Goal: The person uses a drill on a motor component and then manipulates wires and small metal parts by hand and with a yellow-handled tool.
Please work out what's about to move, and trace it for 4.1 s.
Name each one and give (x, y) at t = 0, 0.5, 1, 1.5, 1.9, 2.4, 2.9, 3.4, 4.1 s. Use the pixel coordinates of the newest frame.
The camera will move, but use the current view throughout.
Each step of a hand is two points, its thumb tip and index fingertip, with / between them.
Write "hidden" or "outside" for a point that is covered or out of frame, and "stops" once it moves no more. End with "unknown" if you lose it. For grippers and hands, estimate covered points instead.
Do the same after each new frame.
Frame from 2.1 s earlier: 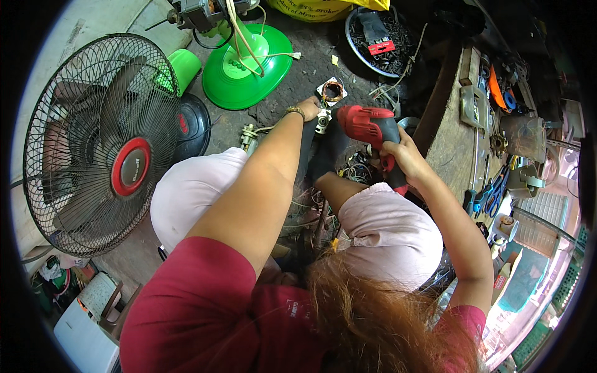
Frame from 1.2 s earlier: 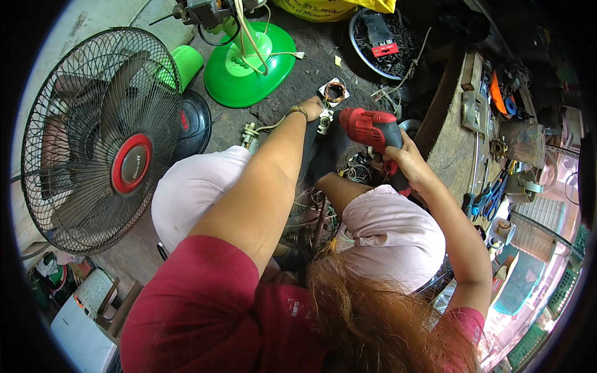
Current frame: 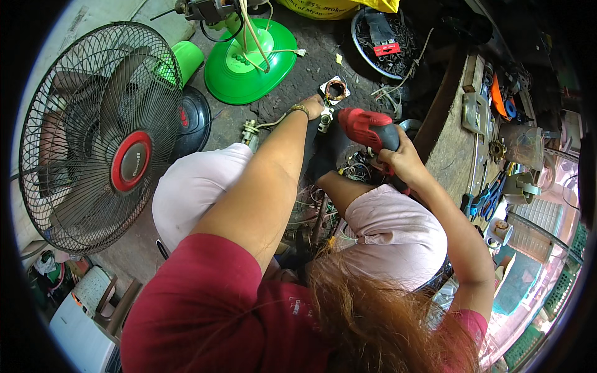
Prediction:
right hand: (382, 152)/(387, 127) (380, 152)/(384, 127) (383, 149)/(382, 124) (384, 146)/(382, 122) (383, 144)/(381, 120) (383, 145)/(382, 120) (380, 147)/(380, 120) (381, 149)/(380, 126) (376, 140)/(377, 126)

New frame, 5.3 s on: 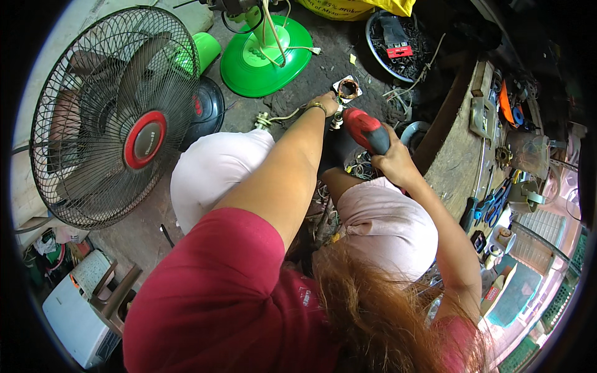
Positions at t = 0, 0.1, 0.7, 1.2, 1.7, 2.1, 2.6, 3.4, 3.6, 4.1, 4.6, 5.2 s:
red and black electric drill: (368, 131) (371, 128) (387, 131) (379, 143) (382, 118) (386, 133) (434, 168) (453, 177) (456, 175) (454, 189) (454, 184) (454, 184)
yellow-handled bolt cutter: hidden hidden hidden hidden hidden hidden hidden (401, 268) (401, 268) (401, 268) (386, 250) (396, 279)
left hand: (339, 107)/(337, 101) (339, 105)/(334, 101) (339, 105)/(334, 99) (342, 105)/(338, 100) (343, 106)/(338, 103) (341, 106)/(336, 100) (339, 106)/(334, 100) (410, 101)/(414, 89) (461, 136)/(471, 126) (455, 180)/(476, 175) (481, 119)/(493, 109) (486, 114)/(486, 110)
right hand: (377, 159)/(387, 126) (376, 151)/(385, 120) (390, 149)/(392, 138) (380, 170)/(389, 143) (384, 136)/(386, 119) (388, 155)/(390, 138) (435, 220)/(439, 186) (450, 218)/(462, 196) (450, 209)/(463, 190) (349, 220)/(371, 211) (343, 212)/(362, 204) (362, 254)/(382, 243)

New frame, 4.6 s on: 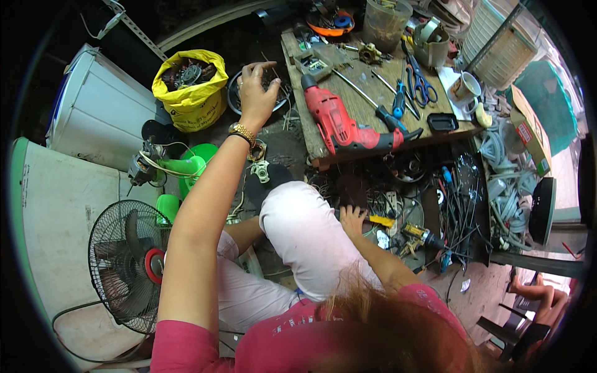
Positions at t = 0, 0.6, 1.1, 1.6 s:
yellow-handled bolt cutter: (362, 220) (374, 233) (427, 229) (422, 235)
left hand: (276, 82)/(272, 66) (306, 62)/(305, 59) stops
right hand: (338, 227)/(343, 207) (370, 240)/(378, 217) (444, 231)/(414, 228) (424, 248)/(418, 227)

